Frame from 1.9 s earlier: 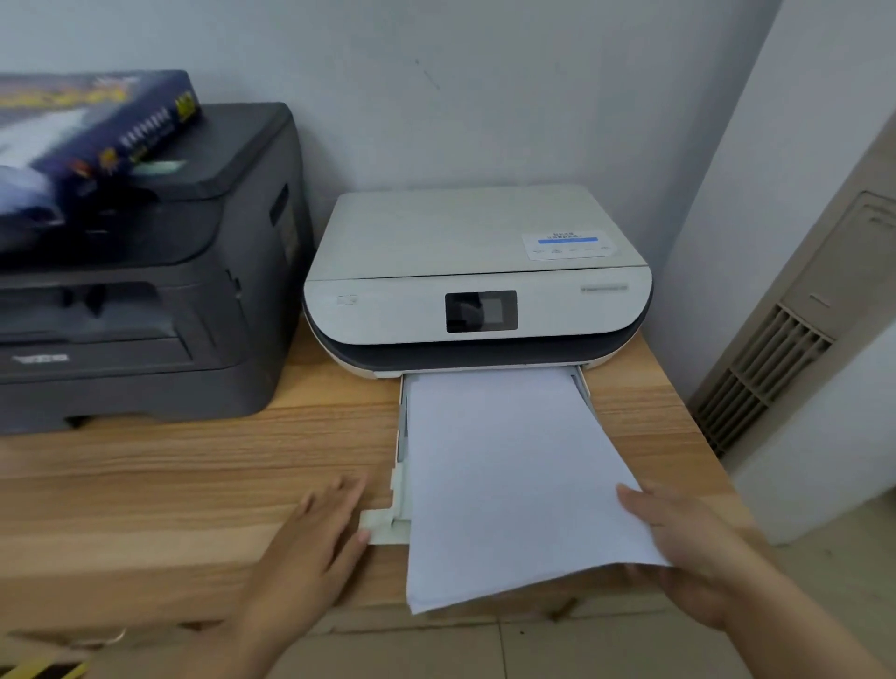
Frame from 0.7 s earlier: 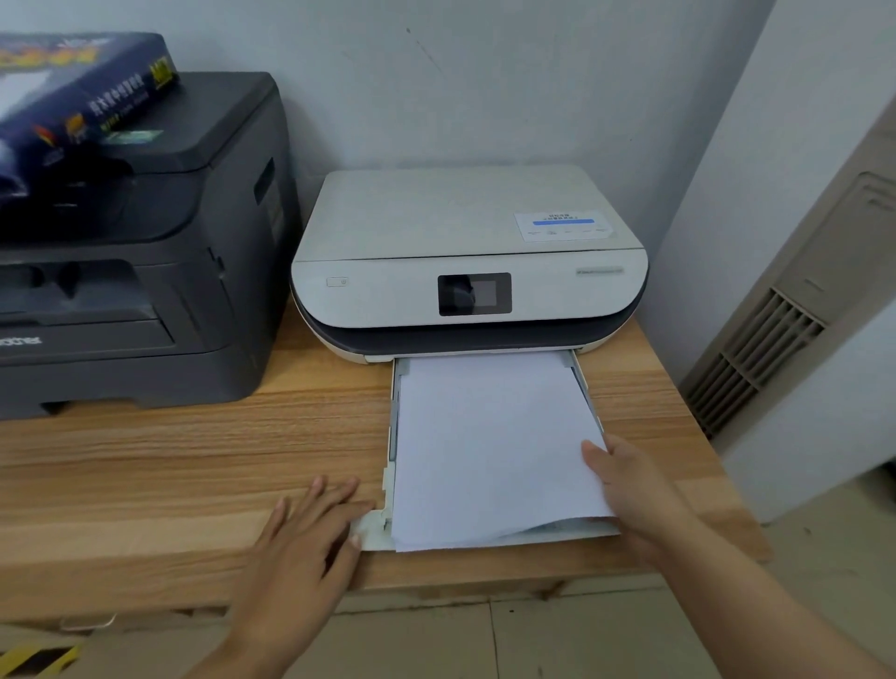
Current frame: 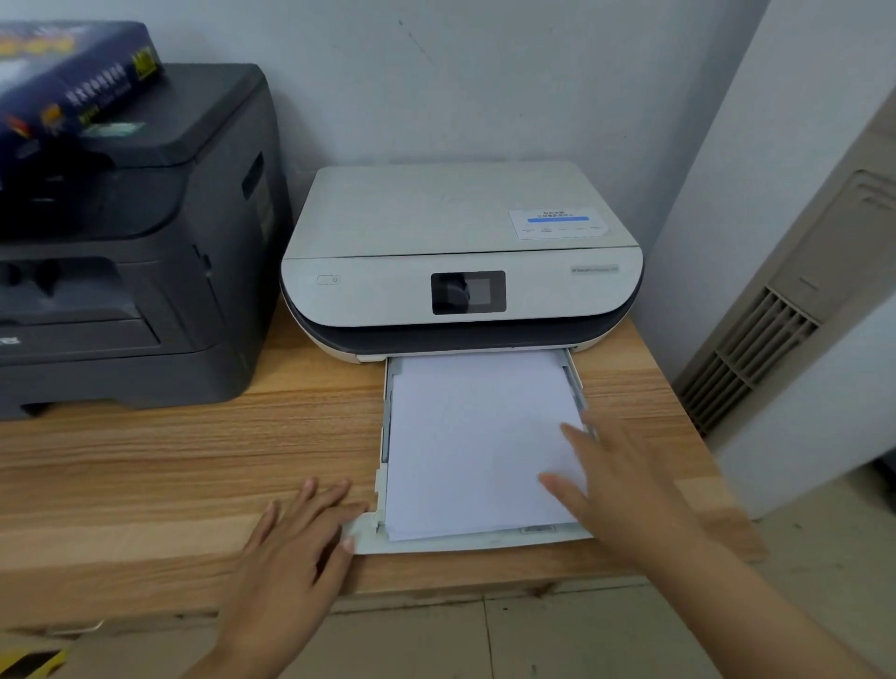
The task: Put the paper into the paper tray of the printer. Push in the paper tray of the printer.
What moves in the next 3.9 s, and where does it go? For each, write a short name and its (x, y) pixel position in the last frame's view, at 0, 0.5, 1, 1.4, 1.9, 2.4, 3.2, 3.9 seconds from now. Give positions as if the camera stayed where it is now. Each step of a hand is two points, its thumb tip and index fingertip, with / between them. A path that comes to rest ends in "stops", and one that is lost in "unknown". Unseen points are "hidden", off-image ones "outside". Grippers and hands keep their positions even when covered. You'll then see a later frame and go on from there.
left hand: (348, 538)/(370, 504) (345, 536)/(368, 503) (347, 537)/(369, 506) (346, 538)/(368, 505) (348, 538)/(367, 507) (348, 537)/(369, 506) (350, 533)/(369, 503) (393, 431)/(395, 390)
right hand: (544, 462)/(557, 419) (501, 524)/(491, 496) (494, 516)/(489, 487) (478, 516)/(467, 476) (464, 516)/(446, 460) (461, 535)/(445, 470) (517, 439)/(514, 403) (582, 416)/(586, 393)

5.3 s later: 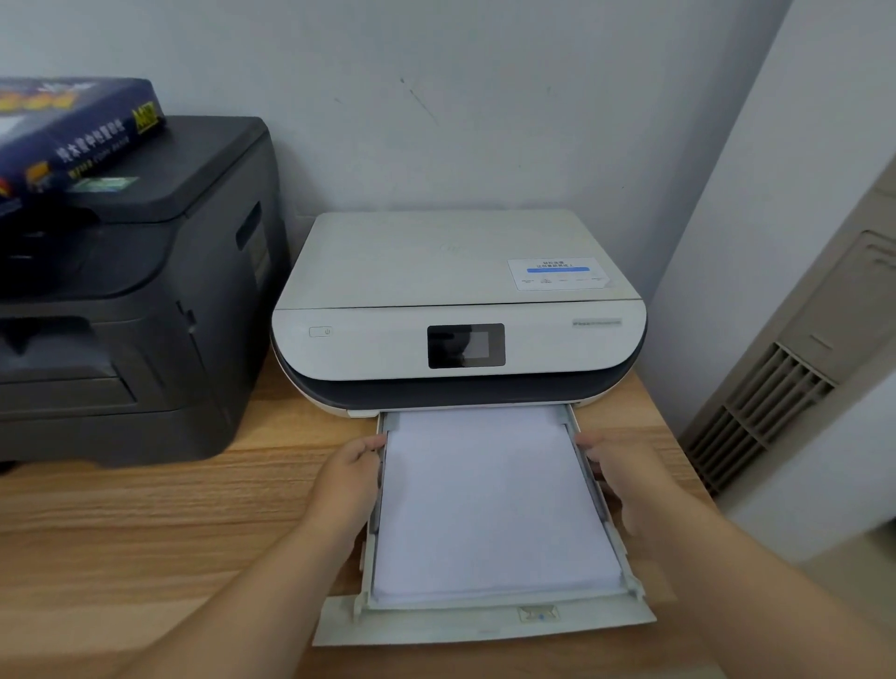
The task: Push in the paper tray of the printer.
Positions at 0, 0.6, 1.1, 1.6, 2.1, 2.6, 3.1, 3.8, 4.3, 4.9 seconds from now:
stack of white paper: (489, 498) (489, 498) (489, 498) (489, 498) (489, 498) (489, 498) (489, 498) (489, 498) (494, 505) (486, 466)
white printer paper tray: (489, 617) (506, 665) outside outside outside outside outside outside outside (537, 600)
left hand: (367, 454)/(388, 432) (352, 492)/(385, 472) (353, 505)/(386, 480) (355, 514)/(385, 495) (361, 525)/(392, 500) (405, 598)/(373, 480) (398, 588)/(371, 486) (407, 595)/(371, 480) (389, 643)/(332, 474) (385, 534)/(271, 418)
right hand: (601, 458)/(574, 442) (621, 500)/(581, 479) (632, 525)/(589, 505) (637, 530)/(594, 502) (631, 532)/(585, 504) (588, 585)/(589, 481) (587, 579)/(591, 479) (590, 588)/(594, 481) (611, 611)/(623, 451) (583, 527)/(651, 397)

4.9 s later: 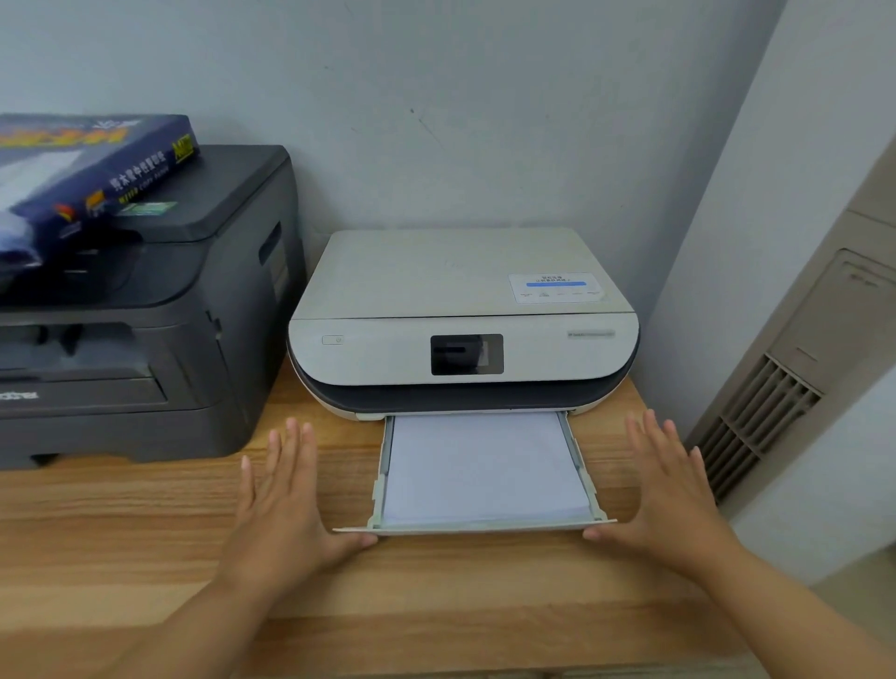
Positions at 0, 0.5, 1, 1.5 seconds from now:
stack of white paper: (482, 466) (478, 441) (472, 419) hidden
white printer paper tray: (480, 528) (476, 472) (470, 430) (464, 413)
left hand: (387, 526)/(286, 416) (392, 465)/(309, 372) (395, 423)/(334, 332) (397, 406)/(352, 321)
right hand: (574, 526)/(639, 404) (559, 465)/(611, 356) (546, 427)/(562, 319) (547, 415)/(544, 308)

